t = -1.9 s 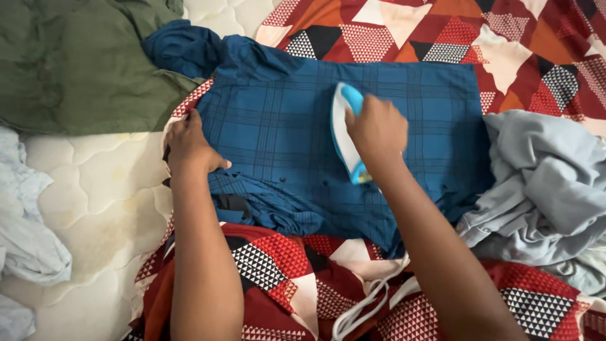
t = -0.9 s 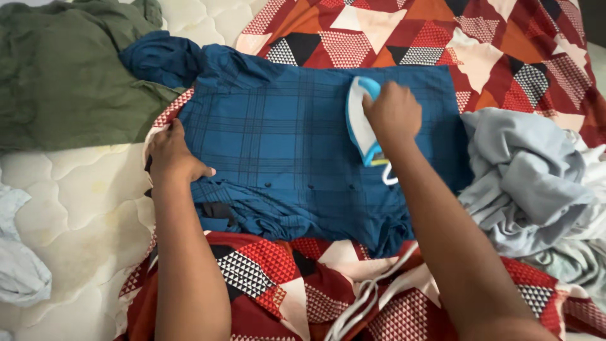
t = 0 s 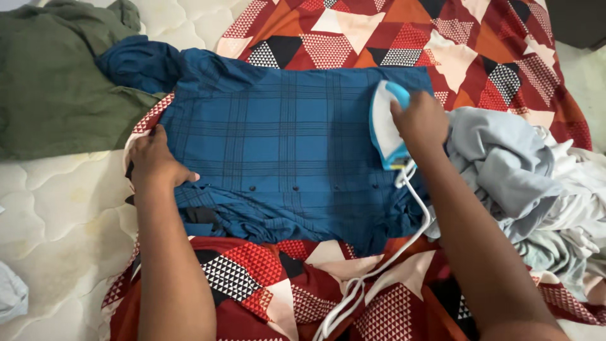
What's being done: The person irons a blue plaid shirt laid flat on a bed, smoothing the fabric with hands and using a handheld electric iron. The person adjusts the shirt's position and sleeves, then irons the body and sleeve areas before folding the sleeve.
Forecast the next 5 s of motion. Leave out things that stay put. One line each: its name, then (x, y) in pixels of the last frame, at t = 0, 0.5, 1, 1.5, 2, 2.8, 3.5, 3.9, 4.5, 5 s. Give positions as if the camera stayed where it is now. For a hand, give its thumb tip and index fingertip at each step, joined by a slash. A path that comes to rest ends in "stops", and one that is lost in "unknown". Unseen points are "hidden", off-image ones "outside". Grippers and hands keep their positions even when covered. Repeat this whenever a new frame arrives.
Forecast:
blue and white electric iron: (391, 125) (422, 115) (420, 131) (424, 99) (451, 149) (362, 271) stops
blue plaid shirt: (284, 150) (288, 142) (283, 150) (281, 143) (285, 145) (291, 146) (304, 143) (270, 161) (266, 193) (279, 220)
left hand: (197, 179)/(155, 124) (197, 175)/(160, 124) (201, 175)/(162, 126) (201, 167)/(162, 125) (202, 163)/(164, 123) (196, 130)/(165, 108) (208, 113)/(194, 106) (221, 108)/(224, 105) (259, 174)/(250, 168) (247, 125)/(235, 137)
right hand: (392, 103)/(411, 110) (420, 93)/(439, 99) (407, 114)/(423, 119) (415, 84)/(431, 88) (433, 132)/(450, 130) (380, 134)/(393, 127) (391, 134)/(413, 121) (364, 190)/(346, 181) (319, 195)/(309, 181) (324, 185)/(318, 180)

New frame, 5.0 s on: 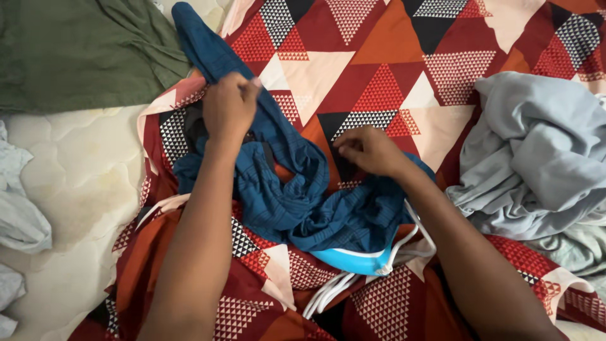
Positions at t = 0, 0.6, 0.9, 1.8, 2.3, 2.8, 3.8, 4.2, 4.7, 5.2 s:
blue plaid shirt: (289, 185) (313, 182) (308, 179) (312, 176) (291, 174) (286, 173) (289, 167) (289, 169) (285, 164) (294, 161)
left hand: (261, 79)/(249, 91) (322, 94)/(328, 101) (287, 56)/(304, 71) (315, 114)/(306, 115) (261, 100)/(261, 93) (260, 94)/(244, 78) (239, 63)/(243, 79) (269, 106)/(255, 84) (248, 64)/(249, 70) (255, 81)/(263, 77)
right hand: (341, 152)/(336, 146) (376, 113)/(384, 64) (395, 129)/(383, 111) (531, 54)/(549, 51) (464, 109)/(454, 87) (404, 142)/(406, 112) (425, 104)/(449, 66) (442, 108)/(442, 83) (486, 60)/(487, 59) (479, 72)/(496, 37)

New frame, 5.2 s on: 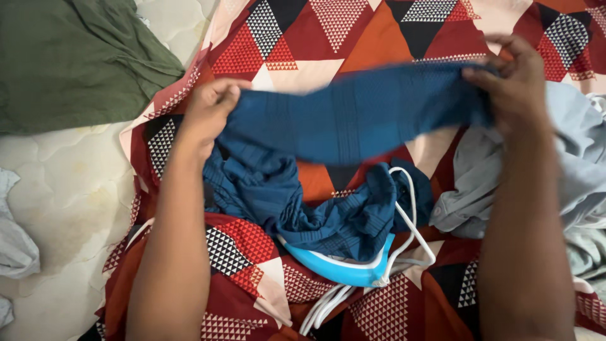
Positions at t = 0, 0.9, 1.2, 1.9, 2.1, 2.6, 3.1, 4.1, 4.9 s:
blue plaid shirt: (289, 170) (282, 163) (283, 166) (277, 166) (279, 162) (284, 158) (293, 153) (313, 142) (323, 141)
left hand: (246, 92)/(254, 88) (249, 153)/(229, 88) (247, 127)/(243, 118) (256, 141)/(265, 132) (242, 148)/(253, 132) (245, 121)/(234, 109) (260, 100)/(254, 95) (304, 151)/(290, 143) (306, 159)/(306, 160)
right hand: (469, 76)/(483, 41) (430, 85)/(441, 88) (367, 115)/(369, 129) (282, 212)/(267, 190) (285, 225)/(278, 202) (415, 83)/(417, 81) (430, 49)/(432, 33) (450, 71)/(458, 69) (473, 69)/(475, 65)

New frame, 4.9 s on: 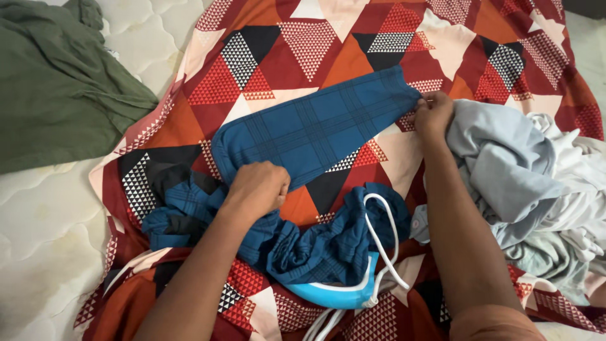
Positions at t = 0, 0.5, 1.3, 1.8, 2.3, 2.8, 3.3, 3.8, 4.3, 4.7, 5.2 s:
blue plaid shirt: (294, 170) (273, 186) (283, 174) (283, 175) (300, 167) (303, 162) (303, 165) (303, 166) (303, 167) (281, 187) (289, 171)
left hand: (279, 191)/(280, 193) (270, 160)/(250, 122) (263, 199)/(248, 125) (272, 205)/(247, 123) (293, 195)/(284, 155) (293, 194)/(293, 192) (300, 193)/(291, 183) (297, 196)/(290, 185) (295, 164)/(286, 165) (286, 174)/(256, 129) unknown
right hand: (421, 99)/(422, 95) (280, 142)/(277, 124) (420, 71)/(424, 74) (422, 76)/(424, 76) (408, 105)/(410, 119) (407, 112)/(414, 113) (422, 100)/(424, 106) (426, 104)/(437, 100) (381, 105)/(381, 97) (288, 159)/(285, 127) (387, 82)/(397, 64)

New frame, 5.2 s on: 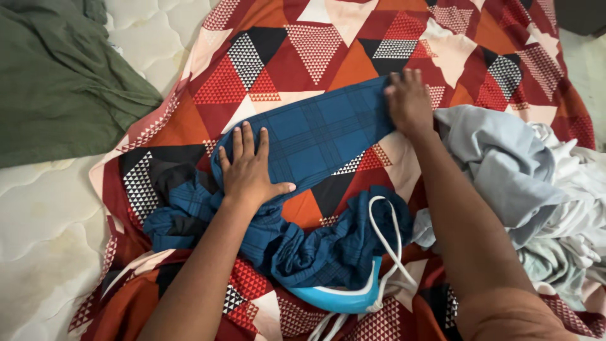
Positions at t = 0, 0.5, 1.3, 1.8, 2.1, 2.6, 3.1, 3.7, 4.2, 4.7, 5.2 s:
blue plaid shirt: (289, 170) (287, 171) (293, 167) (297, 167) (303, 165) (307, 164) (308, 163) (310, 164) (308, 164) (302, 169) (298, 171)
right hand: (389, 85)/(398, 67) (405, 77)/(413, 77) (408, 100)/(412, 93) (419, 104)/(421, 99) (425, 100)/(426, 105) (429, 99)/(430, 101) (433, 96)/(435, 100) (399, 117)/(401, 122) (414, 110)/(415, 120) (418, 103)/(422, 107) (422, 105)/(426, 106)

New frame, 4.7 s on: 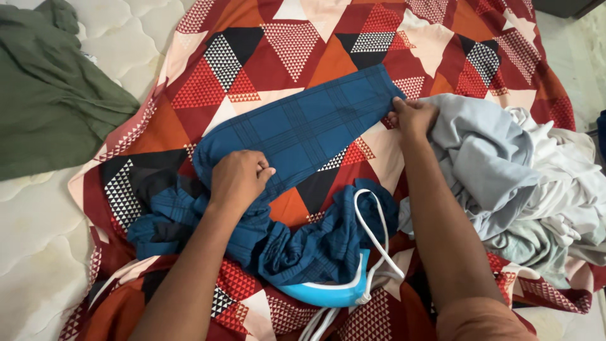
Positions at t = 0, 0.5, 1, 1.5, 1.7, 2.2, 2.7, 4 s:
left hand: (273, 170)/(264, 170) (275, 188)/(258, 154) (277, 186)/(242, 131) (277, 191)/(240, 130) (278, 191)/(241, 130) (277, 190)/(240, 130) (278, 188)/(241, 128) (277, 189)/(265, 172)
right hand: (396, 98)/(400, 102) (400, 100)/(403, 100) (329, 100)/(331, 98) (314, 120)/(316, 88) (345, 94)/(347, 71) (374, 74)/(374, 61) (376, 60)/(373, 61) (404, 88)/(410, 84)

